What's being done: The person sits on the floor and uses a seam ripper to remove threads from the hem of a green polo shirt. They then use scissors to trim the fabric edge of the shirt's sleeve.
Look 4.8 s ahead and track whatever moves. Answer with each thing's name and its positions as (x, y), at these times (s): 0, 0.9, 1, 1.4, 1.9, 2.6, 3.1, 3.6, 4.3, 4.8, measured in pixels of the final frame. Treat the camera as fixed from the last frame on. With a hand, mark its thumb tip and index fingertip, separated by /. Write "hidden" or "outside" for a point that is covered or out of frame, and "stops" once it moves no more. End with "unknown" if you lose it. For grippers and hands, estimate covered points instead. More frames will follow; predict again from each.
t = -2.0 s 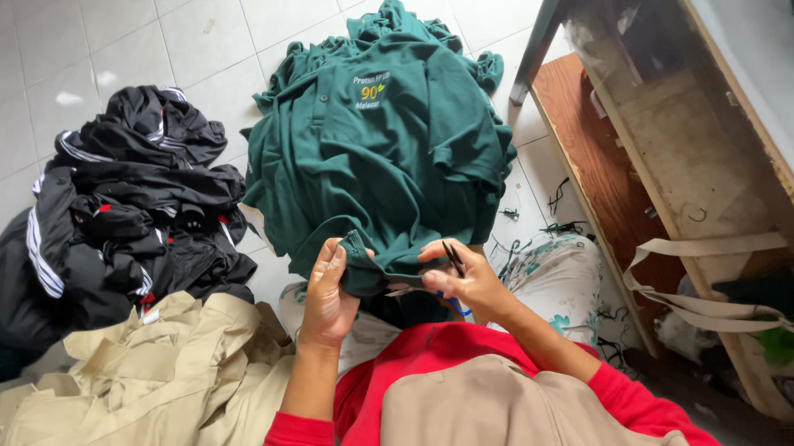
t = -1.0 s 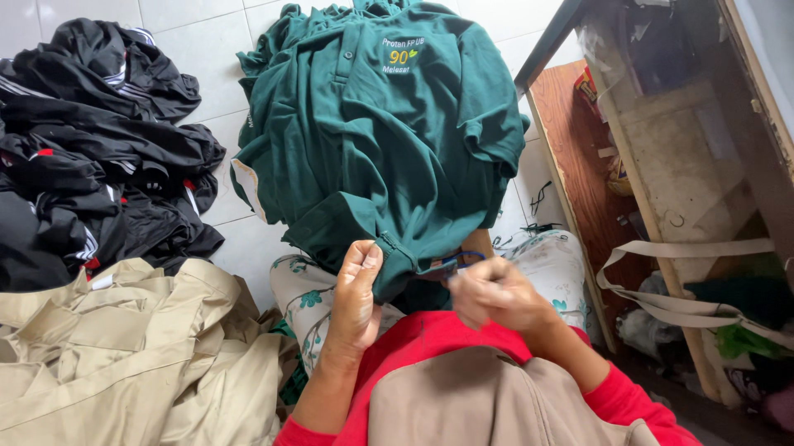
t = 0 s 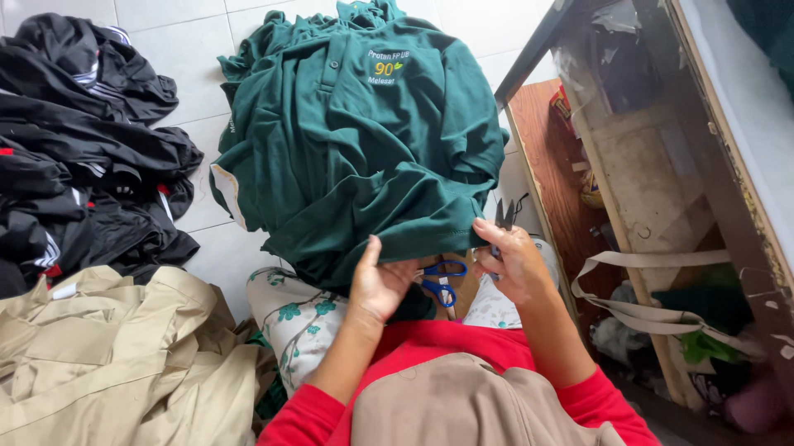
green polo shirt: (370, 155) (355, 150) (358, 148) (355, 151) (357, 147) (358, 144) (357, 141) (355, 143) (365, 146) outside
small black thread snips: (504, 219) (613, 231) (609, 232) (580, 223) (419, 240) (405, 247) (390, 258) (412, 254) (442, 130) outside
left hand: (374, 229)/(397, 240) (257, 254)/(242, 235) (259, 257)/(253, 242) (248, 246)/(259, 228) (356, 255)/(363, 249) (351, 256)/(356, 251) (364, 264)/(376, 253) (369, 267)/(379, 258) (297, 250)/(307, 238) unknown
right hand: (477, 223)/(480, 237) (618, 198)/(613, 214) (617, 199)/(612, 214) (581, 188)/(572, 199) (387, 237)/(382, 227) (401, 254)/(398, 252) (384, 264)/(391, 257) (389, 262)/(396, 252) (435, 136)/(441, 127) outside

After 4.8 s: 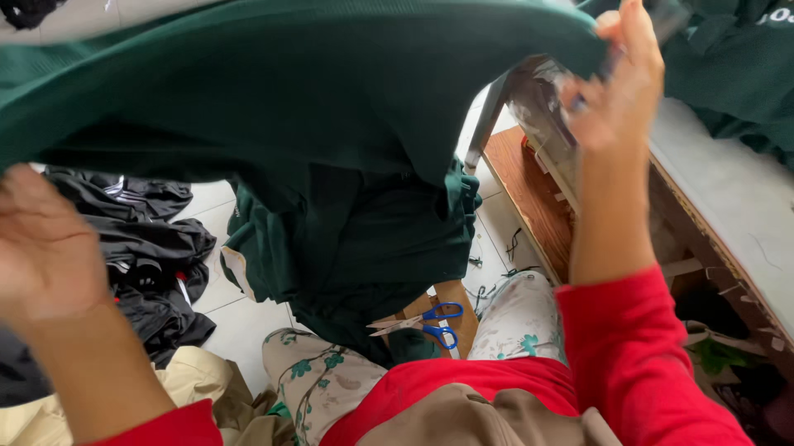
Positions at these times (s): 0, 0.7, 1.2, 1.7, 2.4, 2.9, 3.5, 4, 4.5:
green polo shirt: (341, 111) (346, 206) (347, 212) (344, 214) (349, 211) (343, 207) (347, 212) (351, 199) (344, 210)
small black thread snips: (627, 52) (444, 298) (413, 305) (415, 297) (416, 340) (417, 366) stops
right hand: (600, 32)/(596, 48) (423, 312)/(418, 296) (412, 301)/(402, 291) (419, 274)/(415, 277) (424, 367)/(416, 355) (384, 307)/(383, 282) (424, 332)/(417, 320) (462, 323)/(441, 310) (595, 275)/(592, 274)

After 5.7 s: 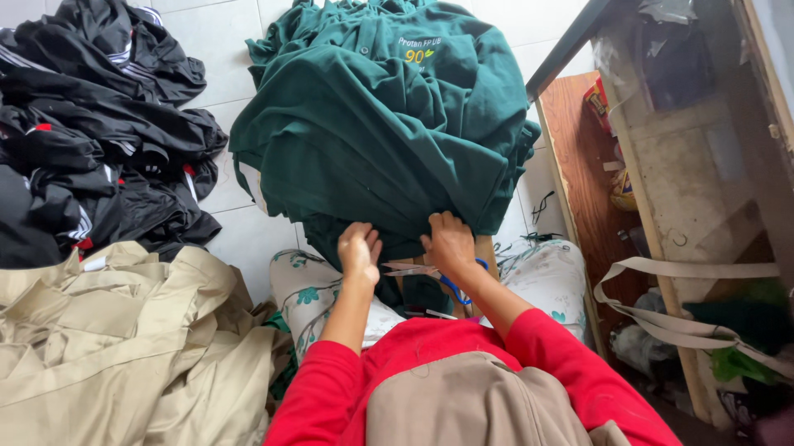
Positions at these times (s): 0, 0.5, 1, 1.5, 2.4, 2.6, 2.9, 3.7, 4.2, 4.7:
blue-handled scissors: (434, 271) (434, 271) (442, 271) (441, 268) (465, 272) (468, 267) stops
left hand: (363, 222)/(354, 222) (377, 215)/(375, 224) (381, 213)/(381, 213) (366, 217)/(373, 210) (408, 249)/(408, 228) (403, 239)/(402, 222) (400, 230)/(399, 221) (388, 248)/(387, 233) (389, 251)/(388, 234) (404, 252)/(386, 225)
right hand: (428, 237)/(433, 223) (462, 215)/(457, 211) (468, 274)/(466, 255) (471, 279)/(471, 270) (481, 316)/(494, 295) (487, 313)/(502, 292) (493, 310)/(504, 292) (496, 295)/(512, 281) (490, 300)/(505, 285) (494, 295)/(503, 279)

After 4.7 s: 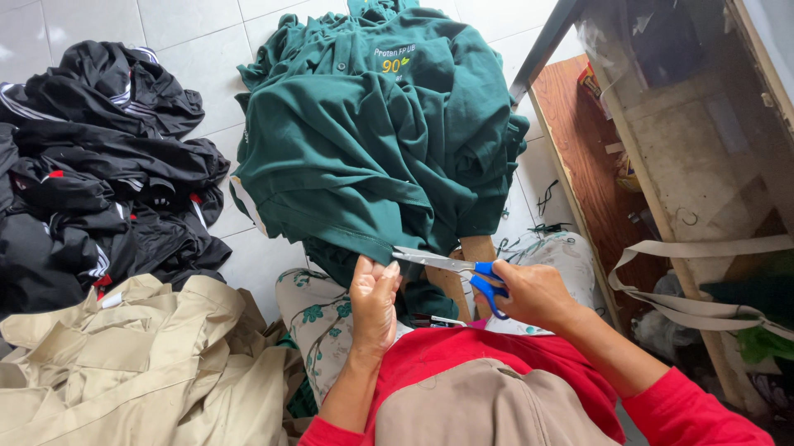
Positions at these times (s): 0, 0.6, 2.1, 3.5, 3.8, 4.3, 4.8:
blue-handled scissors: (462, 268) (455, 264) (421, 256) (410, 250) (412, 253) (410, 250) (415, 247)
left hand: (396, 263)/(377, 238) (389, 261)/(370, 238) (374, 256)/(351, 235) (363, 253)/(339, 232) (363, 253)/(338, 231) (356, 248)/(331, 228) (344, 241)/(322, 223)
right hand: (493, 296)/(500, 280) (490, 296)/(494, 276) (456, 287)/(460, 266) (445, 286)/(444, 260) (445, 289)/(447, 262) (442, 284)/(443, 259) (442, 276)/(442, 254)

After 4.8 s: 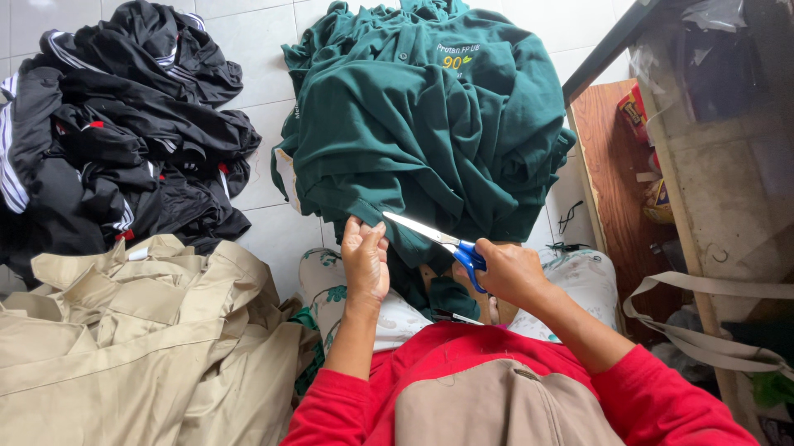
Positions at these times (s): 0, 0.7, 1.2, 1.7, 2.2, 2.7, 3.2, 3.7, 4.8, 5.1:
blue-handled scissors: (452, 243) (482, 224) (494, 217) (495, 205) (533, 204) (484, 226) (480, 271) (476, 264) (460, 266) (465, 266)
left hand: (383, 227)/(363, 207) (457, 263)/(444, 236) (451, 254)/(456, 252) (433, 228)/(434, 233) (393, 207)/(405, 224) (386, 239)/(398, 232) (393, 247)/(399, 240) (384, 247)/(393, 245) (384, 258)/(390, 253) (396, 258)/(387, 238)
right hand: (474, 275)/(477, 254) (454, 272)/(463, 253) (463, 250)/(472, 245) (459, 242)/(472, 235) (488, 249)/(499, 241) (460, 273)/(472, 259) (503, 311)/(513, 289) (506, 296)/(519, 279) (495, 298)/(508, 284) (501, 298)/(508, 282)

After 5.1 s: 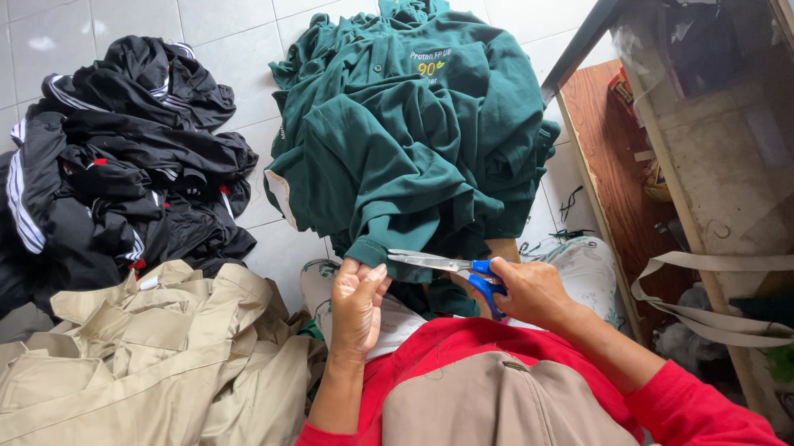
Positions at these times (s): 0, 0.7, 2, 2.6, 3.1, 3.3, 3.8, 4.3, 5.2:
blue-handled scissors: (455, 266) (446, 265) (436, 262) (435, 263) (435, 263) (432, 263) (436, 262) (437, 265) (531, 255)
left hand: (383, 267)/(373, 247) (389, 271)/(368, 243) (392, 268)/(369, 241) (392, 264)/(365, 237) (398, 270)/(362, 237) (395, 269)/(360, 238) (394, 268)/(371, 243) (389, 271)/(367, 248) (379, 260)/(344, 244)
right hand: (494, 295)/(498, 279) (480, 297)/(482, 279) (466, 296)/(471, 274) (462, 298)/(471, 275) (458, 299)/(470, 278) (463, 296)/(467, 276) (471, 295)/(471, 275) (468, 295)/(473, 280) (528, 305)/(525, 288)

